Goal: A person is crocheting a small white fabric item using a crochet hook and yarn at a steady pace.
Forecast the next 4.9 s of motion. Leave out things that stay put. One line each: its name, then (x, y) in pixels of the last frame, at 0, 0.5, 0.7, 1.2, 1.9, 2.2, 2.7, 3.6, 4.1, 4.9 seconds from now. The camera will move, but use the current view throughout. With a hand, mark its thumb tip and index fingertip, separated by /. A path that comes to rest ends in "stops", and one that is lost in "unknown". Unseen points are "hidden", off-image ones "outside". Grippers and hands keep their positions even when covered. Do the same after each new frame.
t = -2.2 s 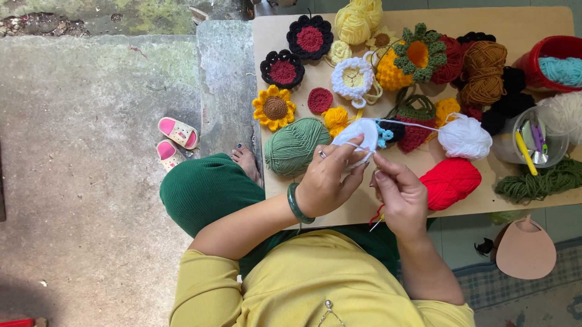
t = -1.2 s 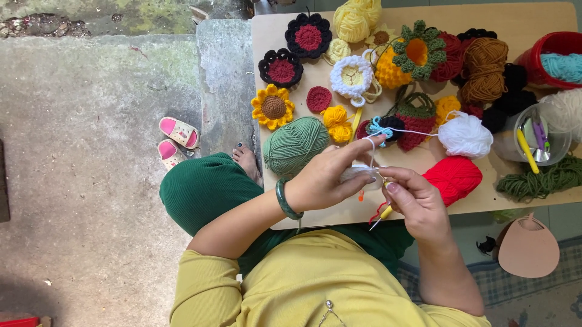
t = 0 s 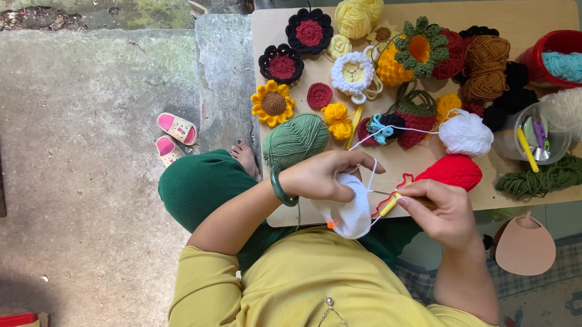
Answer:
white crocheted pouch with orange stitch marker: (349, 209) (368, 199) (370, 198) (365, 187) (367, 152) (359, 176) (354, 186) (344, 204) (372, 198) (367, 189)
yellow-handled crochet hook: (397, 194) (387, 185) (389, 185) (401, 185) (379, 171) (397, 181) (384, 179) (390, 190) (392, 182) (396, 183)
left hand: (349, 193)/(380, 173) (368, 181)/(385, 149) (368, 181)/(386, 150) (363, 180)/(378, 151) (371, 168)/(369, 132) (361, 171)/(370, 142) (370, 171)/(385, 160) (348, 185)/(374, 170) (373, 179)/(383, 146) (369, 177)/(378, 153)
right hand: (400, 197)/(399, 194) (388, 189)/(379, 172) (388, 190)/(380, 173) (403, 194)/(382, 181) (383, 173)/(382, 164) (396, 185)/(378, 171) (388, 179)/(380, 157) (394, 194)/(391, 190) (396, 186)/(388, 168) (405, 193)/(386, 181)

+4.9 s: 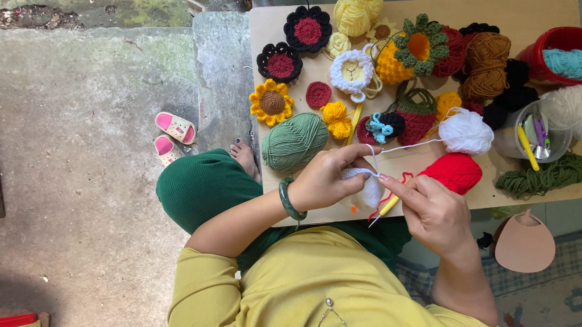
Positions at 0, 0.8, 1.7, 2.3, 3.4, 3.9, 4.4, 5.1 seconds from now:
white crocheted pouch with orange stitch marker: (366, 188) (363, 143) (369, 179) (359, 197) (364, 199) (365, 190) (358, 150) (362, 175)
yellow-handled crochet hook: (395, 183) (379, 171) (389, 181) (382, 181) (389, 184) (396, 184) (390, 179) (381, 173)
left hand: (368, 177)/(377, 152) (364, 164)/(368, 146) (372, 181)/(379, 158) (367, 183)/(379, 139) (366, 179)/(378, 141) (362, 178)/(375, 145) (362, 164)/(378, 147) (363, 171)/(358, 133)
right hand: (404, 192)/(385, 181) (382, 175)/(377, 155) (394, 186)/(385, 168) (385, 178)/(376, 166) (395, 191)/(385, 174) (402, 194)/(383, 182) (385, 183)/(372, 166) (378, 177)/(374, 167)

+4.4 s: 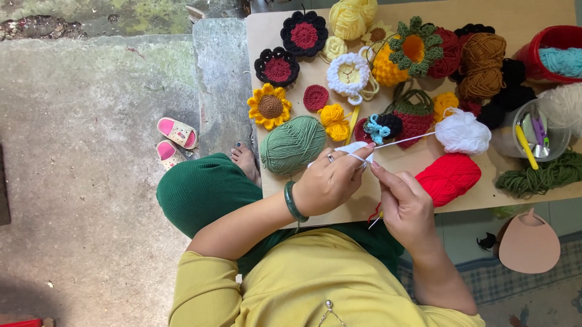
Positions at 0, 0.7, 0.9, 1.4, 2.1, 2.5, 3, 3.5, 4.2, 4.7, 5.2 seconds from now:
white crocheted pouch with orange stitch marker: (355, 151) (359, 175) (361, 183) (363, 186) (352, 203) (354, 196) (340, 216) (357, 201) (374, 185) (376, 174) (375, 167)
yellow-handled crochet hook: (387, 179) (379, 173) (389, 180) (384, 186) (387, 184) (389, 187) (387, 200) (389, 193) (396, 171) (395, 168) (396, 164)
left hand: (359, 164)/(373, 147) (361, 171)/(355, 134) (354, 176)/(356, 139) (361, 180)/(369, 146) (359, 183)/(368, 149) (362, 190)/(370, 152) (349, 199)/(373, 175) (366, 192)/(371, 171) (376, 152)/(374, 153) (367, 173)/(381, 144) (355, 173)/(362, 151)
right hand: (383, 182)/(369, 166) (376, 177)/(372, 167) (386, 184)/(371, 172) (387, 192)/(375, 174) (388, 187)/(388, 168) (390, 192)/(389, 186) (393, 202)/(389, 201) (371, 198)/(371, 186) (381, 187)/(383, 155) (373, 180)/(378, 166) (391, 156)/(397, 146)

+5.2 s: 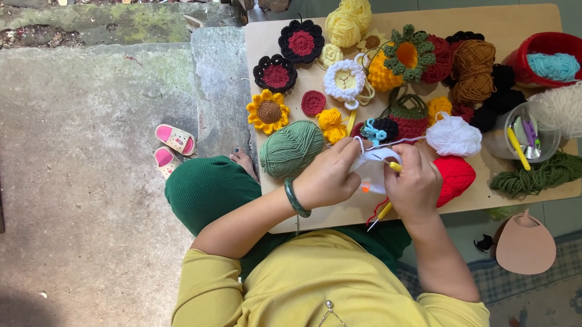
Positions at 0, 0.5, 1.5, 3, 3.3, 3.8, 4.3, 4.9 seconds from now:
white crocheted pouch with orange stitch marker: (374, 169) (362, 185) (355, 175) (354, 168) (362, 163) (370, 193) (371, 202) (367, 198)
yellow-handled crochet hook: (394, 166) (395, 165) hidden (379, 153) (394, 155) (389, 167) (382, 171) (379, 171)
left hand: (354, 174)/(361, 153) (346, 204)/(378, 157) (345, 145)/(348, 131) (345, 141)/(341, 135) (348, 144)/(344, 133) (354, 163)/(356, 147) (352, 176)/(355, 171) (352, 168)/(354, 164)
right hand: (389, 158)/(395, 148) (369, 166)/(367, 162) (388, 176)/(379, 167) (362, 170)/(369, 165) (370, 165)/(381, 164) (381, 187)/(384, 188) (377, 191)/(381, 193) (377, 189)/(379, 193)

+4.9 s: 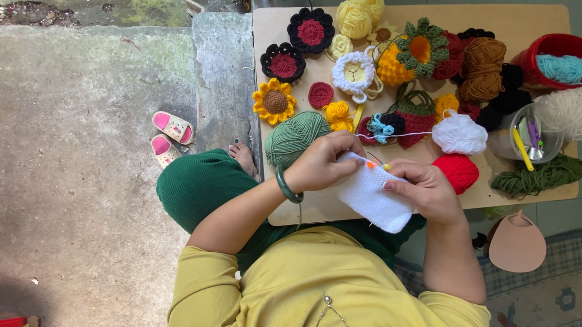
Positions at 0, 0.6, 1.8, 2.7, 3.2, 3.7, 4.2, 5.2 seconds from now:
white crocheted pouch with orange stitch marker: (374, 193) (372, 188) (367, 173) (371, 195) (374, 193) (370, 188) (365, 181) (366, 173)
yellow-handled crochet hook: (387, 167) (388, 162) (391, 154) (382, 168) (388, 167) (387, 165) (386, 160) (394, 161)
left hand: (360, 162)/(362, 159) (354, 156)/(359, 148) (359, 149)/(365, 114) (347, 177)/(352, 172) (350, 172)/(352, 167) (355, 160)/(362, 145) (357, 153)/(362, 130) (359, 147)/(365, 113)
right hand: (384, 184)/(385, 188) (387, 178)/(395, 183) (382, 170)/(391, 176) (379, 182)/(388, 188) (386, 183)/(395, 188) (387, 186)/(395, 185) (380, 174)/(389, 145) (386, 174)/(387, 146)

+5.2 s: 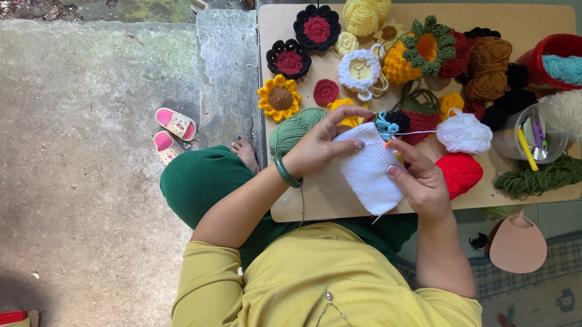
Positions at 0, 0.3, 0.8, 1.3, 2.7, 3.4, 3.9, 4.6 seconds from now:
white crocheted pouch with orange stitch marker: (371, 169) (365, 180) (366, 182) (365, 180) (374, 197) (372, 195) (366, 199) (372, 196)
yellow-handled crochet hook: (399, 158) (391, 165) (394, 169) (388, 160) (386, 172) (390, 170) hidden hidden
left hand: (364, 143)/(371, 109) (364, 146)/(378, 133) (367, 149)/(378, 141) (365, 148)/(374, 141) (364, 172)/(363, 167) (366, 169)/(368, 166) (360, 178)/(365, 173) (360, 175)/(370, 171)
right hand: (391, 171)/(392, 143) (385, 179)/(385, 152) (387, 181)/(391, 164) (384, 179)/(385, 166) (389, 189)/(389, 185) (391, 192)/(393, 186) (378, 194)/(369, 167) (378, 190)/(372, 177)

